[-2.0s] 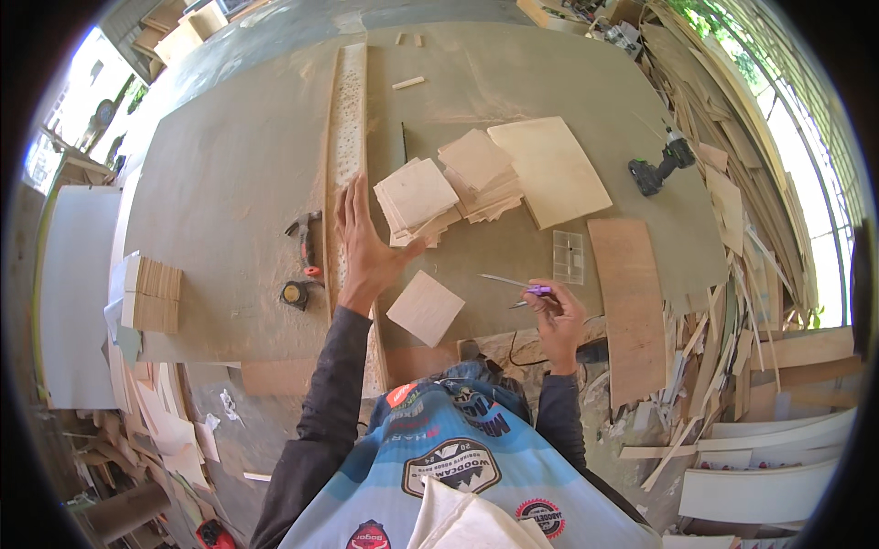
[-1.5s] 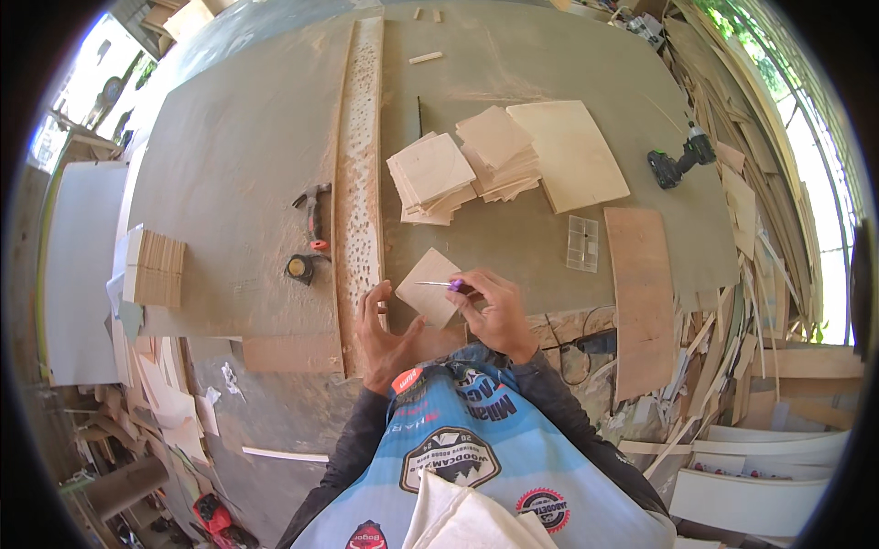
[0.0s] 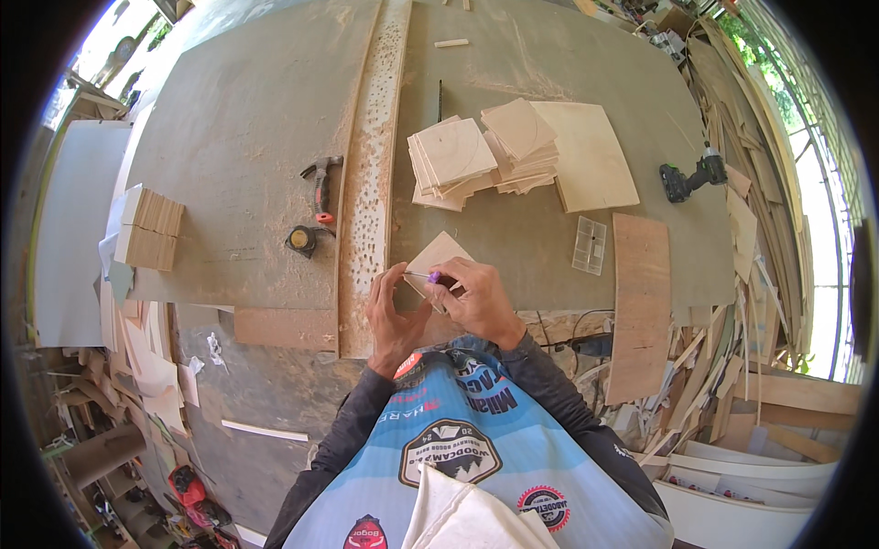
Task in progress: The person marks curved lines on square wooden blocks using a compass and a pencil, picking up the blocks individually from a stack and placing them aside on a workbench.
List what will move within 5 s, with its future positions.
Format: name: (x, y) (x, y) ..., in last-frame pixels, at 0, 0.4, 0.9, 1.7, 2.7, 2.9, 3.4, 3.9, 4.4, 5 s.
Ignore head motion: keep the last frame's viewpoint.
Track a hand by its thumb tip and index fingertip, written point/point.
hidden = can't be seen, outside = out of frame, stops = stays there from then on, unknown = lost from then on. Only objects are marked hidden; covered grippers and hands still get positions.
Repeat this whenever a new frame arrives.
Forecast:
drawing compass with purple top: (430, 277) (431, 279) (431, 281) (433, 274) (416, 239) (410, 236) (419, 242) (435, 280) (548, 263) (543, 285)
square plywood block: (441, 269) (442, 269) (442, 269) (441, 270) (445, 275) (445, 274) (445, 274) (443, 270) (445, 272) (467, 151)
left hand: (427, 299)/(405, 264) (427, 299)/(405, 263) (428, 297)/(405, 265) (427, 301)/(405, 264) (431, 299)/(402, 262) (429, 299)/(401, 263) (431, 299)/(401, 261) (431, 301)/(402, 262) (447, 312)/(412, 256) (446, 177)/(395, 120)
right hand: (430, 285)/(435, 276) (431, 288)/(436, 278) (432, 290)/(436, 281) (434, 282)/(437, 271) (426, 239)/(420, 232) (422, 234)/(414, 230) (428, 242)/(422, 235) (444, 281)/(439, 271) (545, 271)/(552, 260) (539, 290)/(545, 281)

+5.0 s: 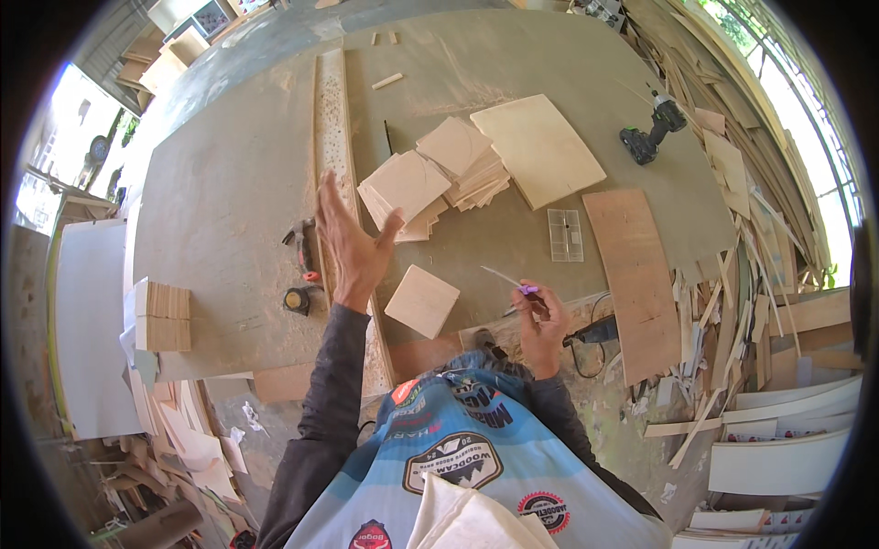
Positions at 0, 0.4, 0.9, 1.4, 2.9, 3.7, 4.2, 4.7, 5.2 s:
drawing compass with purple top: (519, 288) (469, 292) (410, 305) (507, 261) (413, 304) (409, 306) (402, 311) (410, 312) (410, 313)
left hand: (395, 216)/(333, 180) (406, 323)/(375, 301) (416, 328)/(381, 304) (424, 337)/(404, 309) (413, 325)/(384, 307) stops
right hand: (516, 293)/(521, 283) (470, 301)/(472, 287) (415, 311)/(410, 298) (504, 264)/(508, 253) (418, 313)/(414, 298) (415, 313)/(410, 299) (403, 318)/(405, 307) stops

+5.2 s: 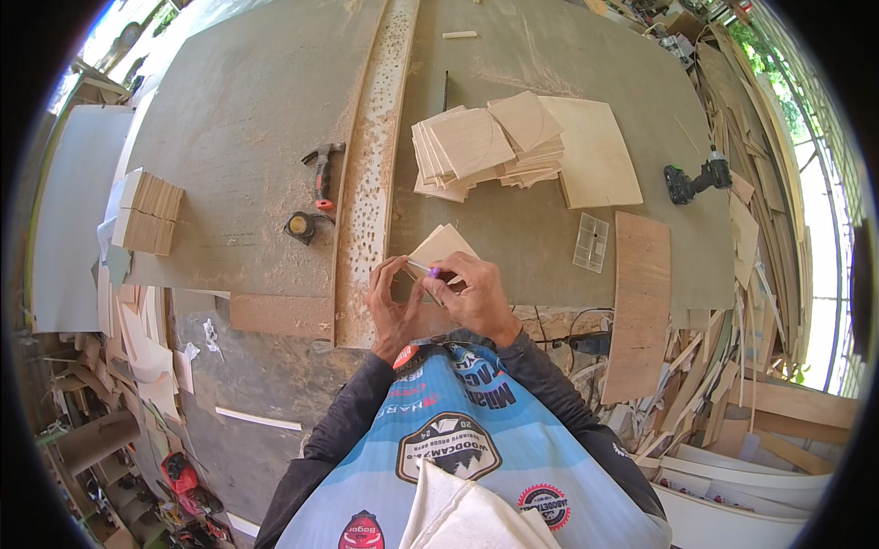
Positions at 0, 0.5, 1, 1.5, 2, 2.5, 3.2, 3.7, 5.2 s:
drawing compass with purple top: (431, 272) (433, 271) (436, 247) (431, 237) (428, 233) (430, 239) (437, 266) (528, 222) (440, 258)
square plywood block: (444, 261) (444, 260) (445, 266) (447, 267) (449, 268) (450, 268) (447, 263) (452, 265) (471, 140)
left hand: (422, 284)/(405, 259) (422, 284)/(405, 258) (423, 280)/(406, 258) (426, 281)/(407, 259) (426, 281)/(407, 259) (426, 280)/(408, 260) (427, 282)/(410, 260) (452, 302)/(418, 248) (432, 291)/(405, 255)
right hand: (428, 280)/(431, 267) (429, 279)/(434, 267) (440, 256)/(439, 242) (440, 240)/(438, 229) (437, 239)/(437, 227) (440, 241)/(430, 231) (444, 273)/(441, 262) (524, 226)/(530, 215) (441, 263)/(441, 249)

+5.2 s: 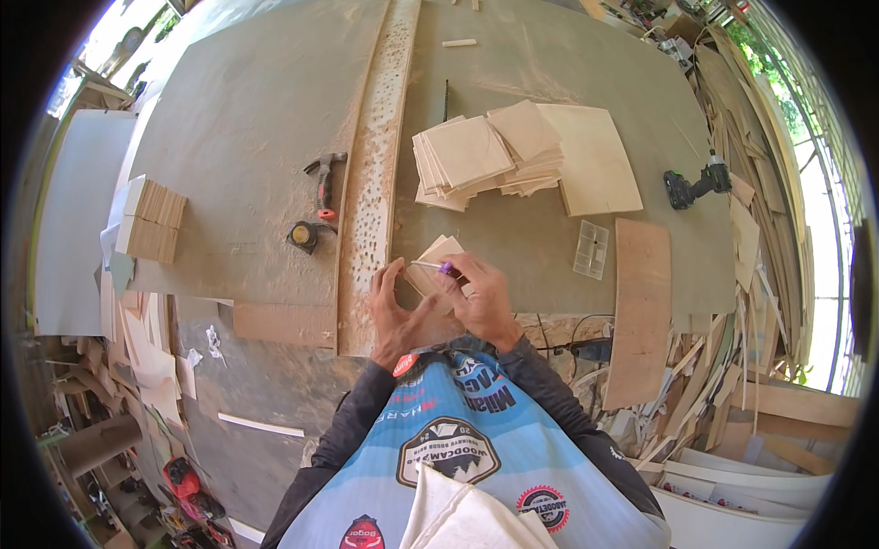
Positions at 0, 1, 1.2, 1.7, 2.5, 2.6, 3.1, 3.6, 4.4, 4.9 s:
drawing compass with purple top: (441, 268) (541, 273) (517, 274) (438, 275) (431, 274) (431, 274) (434, 274) (435, 278) (435, 277) (437, 260)
left hand: (434, 299)/(407, 264) (449, 304)/(417, 259) (452, 306)/(423, 261) (424, 290)/(405, 269) stops
right hand: (442, 273)/(443, 259) (535, 279)/(545, 265) (511, 281)/(519, 266) (442, 284)/(439, 267) (435, 283)/(432, 267) (435, 283)/(432, 267) (434, 282)/(435, 269) (435, 287)/(436, 273) (437, 285)/(436, 272) (443, 266)/(437, 254)

